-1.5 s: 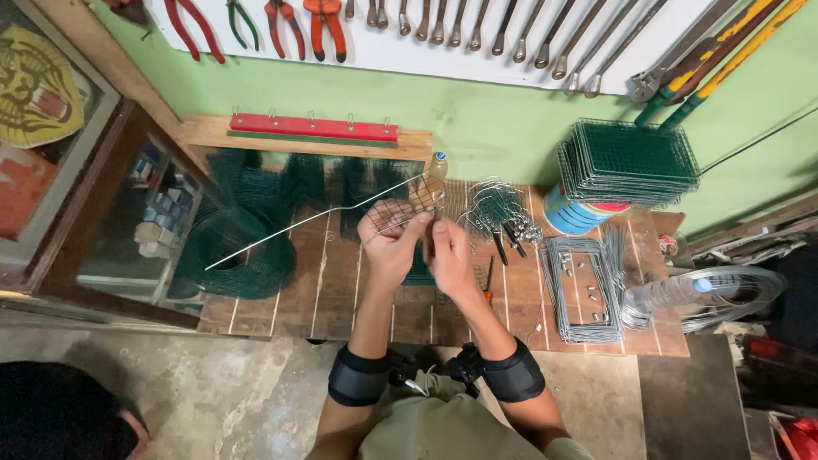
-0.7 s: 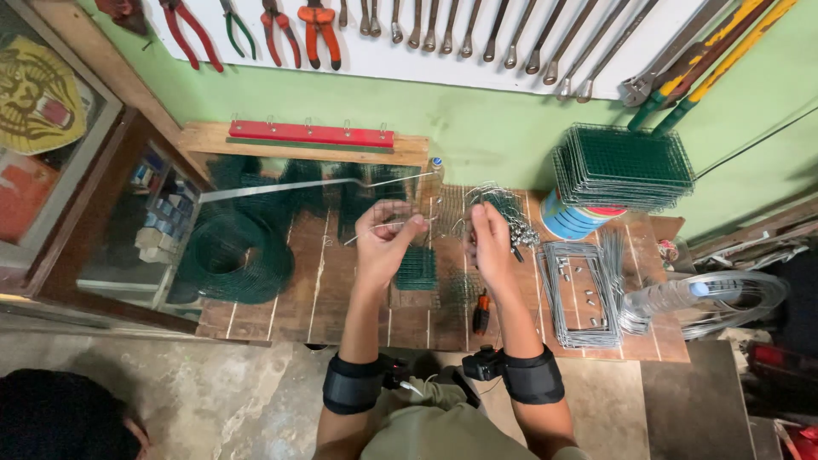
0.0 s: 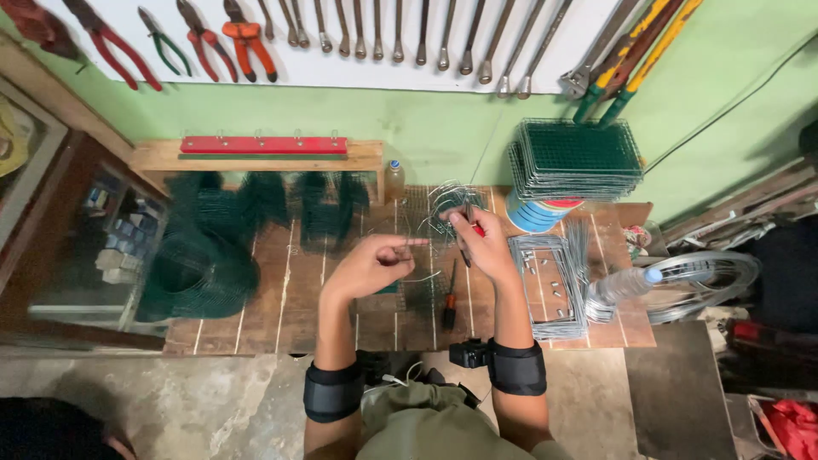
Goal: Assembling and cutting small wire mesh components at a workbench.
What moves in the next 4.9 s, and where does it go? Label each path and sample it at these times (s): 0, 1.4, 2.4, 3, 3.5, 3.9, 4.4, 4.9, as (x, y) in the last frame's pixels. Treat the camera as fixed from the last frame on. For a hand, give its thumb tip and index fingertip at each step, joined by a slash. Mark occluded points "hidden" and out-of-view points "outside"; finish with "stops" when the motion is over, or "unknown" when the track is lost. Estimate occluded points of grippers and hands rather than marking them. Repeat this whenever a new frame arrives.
small wire mesh panel on a bent wire frame: (435, 230) (445, 193) (445, 189) (439, 197) (442, 193) (449, 194) (448, 200) (444, 202)
red-handled pliers: (476, 226) (490, 239) (485, 237) (488, 242) (488, 239) (494, 243) (500, 243) (500, 242)
left hand: (411, 268)/(425, 244) (462, 223)/(456, 211) (456, 217)/(453, 203) (454, 217)/(442, 200) (455, 215)/(445, 208) (465, 224)/(459, 210) (469, 224)/(468, 215) (468, 226)/(464, 215)
right hand: (455, 215)/(454, 229) (481, 221)/(472, 218) (476, 219)/(466, 216) (477, 225)/(468, 216) (477, 225)/(467, 214) (486, 226)/(475, 218) stops

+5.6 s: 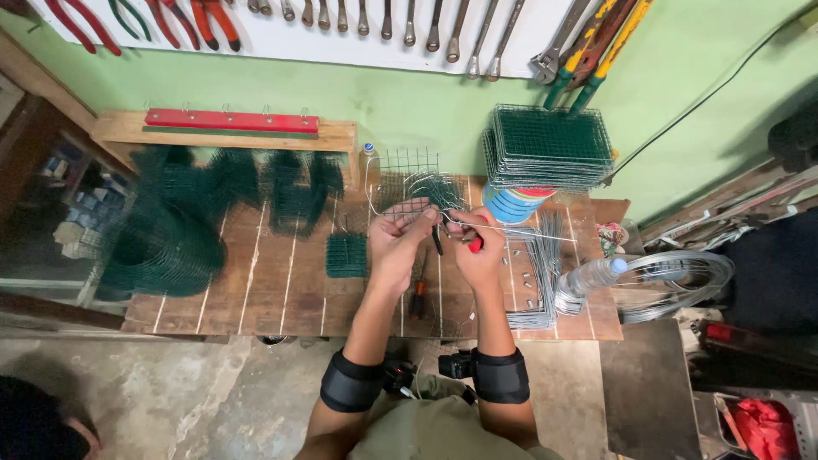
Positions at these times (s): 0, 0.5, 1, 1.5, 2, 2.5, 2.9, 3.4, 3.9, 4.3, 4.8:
small wire mesh panel on a bent wire frame: (408, 187) (418, 190) (427, 204) (409, 192) (414, 190) (415, 192) (412, 201) (411, 195) stops
red-handled pliers: (470, 239) (476, 237) (488, 240) (455, 236) (449, 231) (446, 232) (451, 236) (467, 231) (483, 207) (477, 211) (468, 217)
left hand: (429, 214)/(426, 202) (443, 218)/(441, 206) (458, 226)/(456, 220) (434, 209)/(429, 199) (439, 209)/(435, 199) (441, 209)/(438, 201) (442, 213)/(444, 205) (435, 218)/(426, 204) (436, 214)/(433, 202) stops
right hand: (457, 230)/(453, 212) (455, 224)/(458, 217) (474, 222)/(473, 228) (446, 221)/(440, 223) (460, 213)/(439, 231) (460, 213)/(441, 237) (465, 214)/(442, 240) (454, 223)/(453, 209) (462, 211)/(467, 188) (459, 215)/(463, 205) (449, 217)/(452, 205)

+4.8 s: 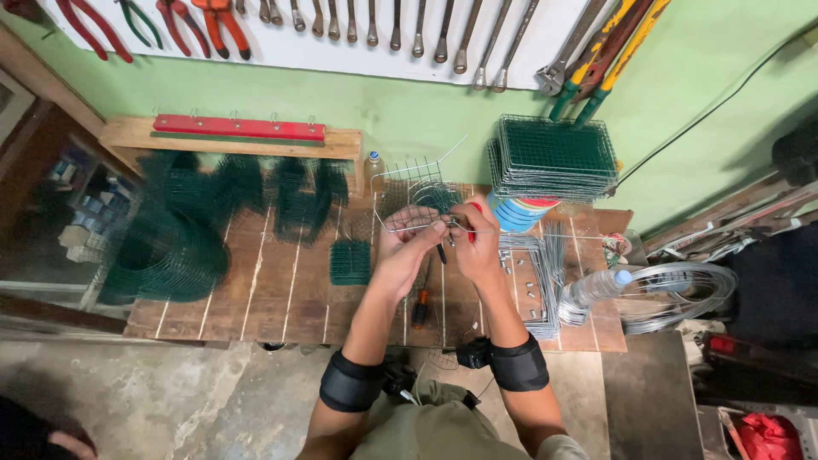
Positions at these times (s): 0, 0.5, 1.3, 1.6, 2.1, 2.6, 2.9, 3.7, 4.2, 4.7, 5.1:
small wire mesh panel on a bent wire frame: (409, 197) (408, 203) (405, 196) (413, 198) (411, 197) (389, 192) (361, 189) (311, 195) (343, 196) (329, 195) (308, 179)
red-handled pliers: (468, 224) (456, 232) (483, 213) (480, 213) (470, 212) (452, 213) (424, 217) (369, 240) (407, 227) (397, 232) (339, 236)
left hand: (438, 226)/(434, 214) (438, 225)/(431, 215) (435, 223)/(429, 209) (438, 225)/(433, 212) (433, 224)/(430, 213) (414, 222)/(410, 208) (389, 220)/(386, 206) (343, 218)/(339, 201) (318, 233)/(315, 199) (313, 221)/(306, 199) (305, 215)/(295, 209)
right hand: (449, 224)/(453, 212) (450, 225)/(451, 228) (461, 227)/(473, 207) (460, 233)/(472, 206) (449, 231)/(463, 209) (443, 221)/(449, 212) (407, 217)/(418, 215) (346, 244)/(364, 208) (399, 209)/(390, 211) (381, 211)/(374, 214) (338, 229)/(343, 230)

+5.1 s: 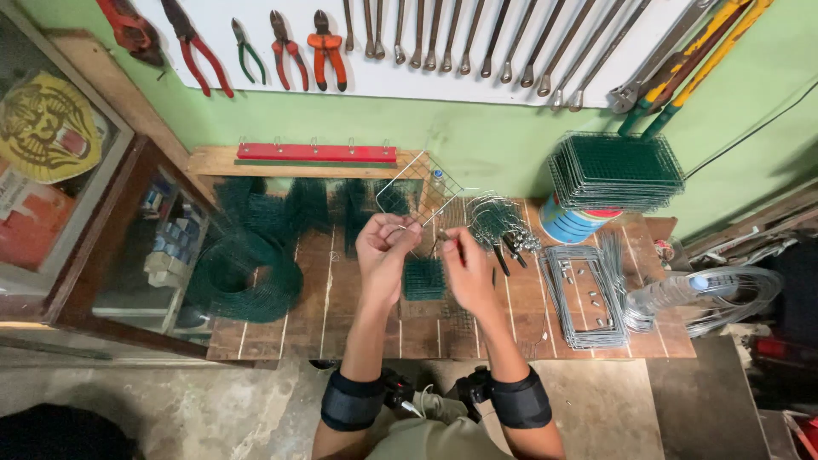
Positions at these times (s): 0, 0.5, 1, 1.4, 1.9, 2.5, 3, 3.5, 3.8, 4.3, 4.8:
small wire mesh panel on a bent wire frame: (417, 194) (424, 199) (419, 207) (427, 215) (415, 216) (418, 216) (430, 226) (430, 218) (423, 216) (429, 223) (425, 218)
red-handled pliers: (444, 247) (438, 248) (432, 258) (434, 262) (440, 262) (445, 247) (447, 254) (451, 258) (444, 266) (431, 267) (444, 248)
left hand: (414, 227)/(403, 222) (419, 232)/(409, 224) (411, 241)/(401, 231) (418, 248)/(402, 245) (403, 243)/(385, 216) (408, 247)/(400, 224) (416, 257)/(413, 234) (420, 251)/(414, 229) (414, 250)/(406, 232) (412, 248)/(404, 236) (411, 249)/(402, 224)
right hand: (445, 240)/(444, 242) (440, 244)/(438, 267) (430, 250)/(427, 272) (431, 251)/(432, 270) (425, 256)/(434, 259) (425, 260)/(439, 241) (429, 271)/(439, 249) (432, 264)/(446, 255) (430, 261)/(443, 265) (430, 258)/(430, 283) (430, 265)/(436, 248)

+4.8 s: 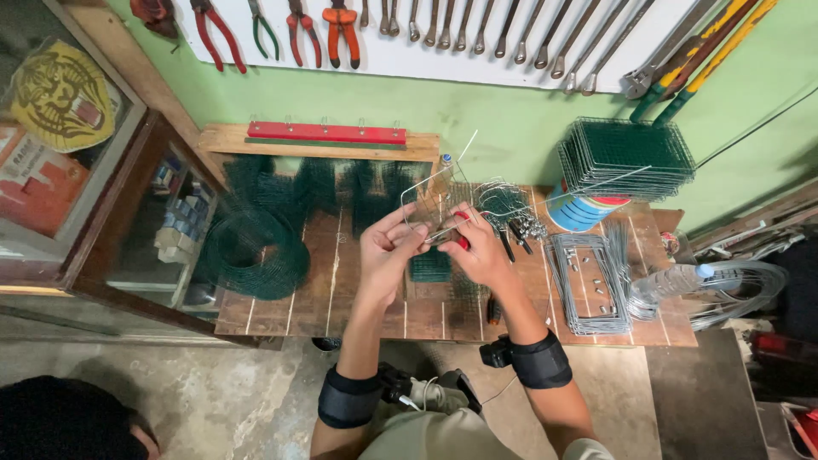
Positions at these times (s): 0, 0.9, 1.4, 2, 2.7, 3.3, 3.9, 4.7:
small wire mesh panel on a bent wire frame: (436, 199) (437, 205) (445, 189) (531, 166) (525, 172) (523, 173) (533, 174) (533, 187)
red-handled pliers: (454, 231) (454, 235) (484, 239) (553, 231) (566, 226) (563, 226) (539, 226) (538, 227)
left hand: (421, 230)/(413, 205) (423, 234)/(412, 205) (417, 208)/(406, 178) (526, 210)/(526, 176) (525, 203)/(517, 186) (529, 198)/(520, 174) (542, 203)/(533, 182) (539, 203)/(543, 190)
right hand: (439, 247)/(446, 231) (441, 247)/(451, 224) (463, 235)/(474, 212) (563, 207)/(547, 206) (559, 210)/(545, 205) (548, 216)/(535, 210) (548, 210)/(530, 230) (546, 208)/(532, 236)

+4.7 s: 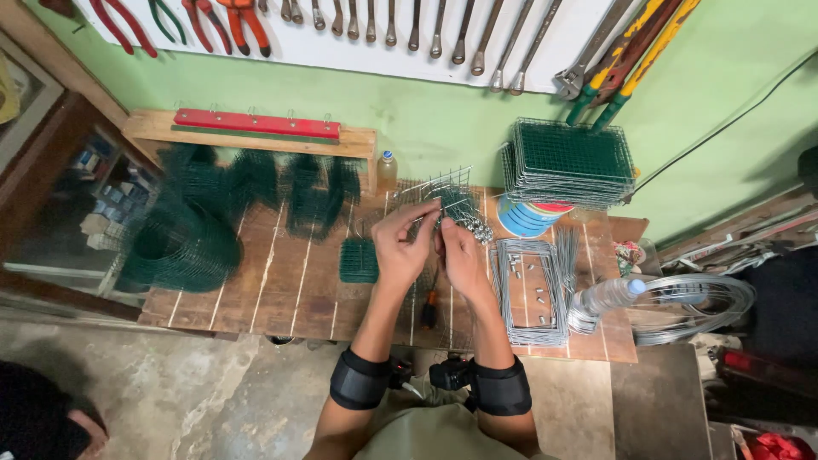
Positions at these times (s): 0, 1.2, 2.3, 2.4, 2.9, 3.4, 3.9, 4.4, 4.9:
small wire mesh panel on a bent wire frame: (432, 197) (431, 209) (419, 196) (424, 200) (429, 217) (429, 210) (426, 204) (425, 211) (432, 208)
red-handled pliers: (444, 239) (464, 240) stops
left hand: (432, 216)/(435, 202) (435, 232)/(436, 206) (424, 228)/(418, 205) (426, 231)/(421, 204) (431, 239)/(433, 214) (431, 236)/(429, 212) (422, 232)/(419, 210) (429, 233)/(426, 218) (431, 227)/(429, 200)
right hand: (450, 220)/(440, 248) (444, 239)/(452, 227) (438, 237)/(446, 228) (439, 241)/(453, 227) (436, 253)/(449, 234) (439, 243)/(447, 236) (431, 242)/(440, 228) (437, 240)/(450, 247) (443, 235)/(445, 236)

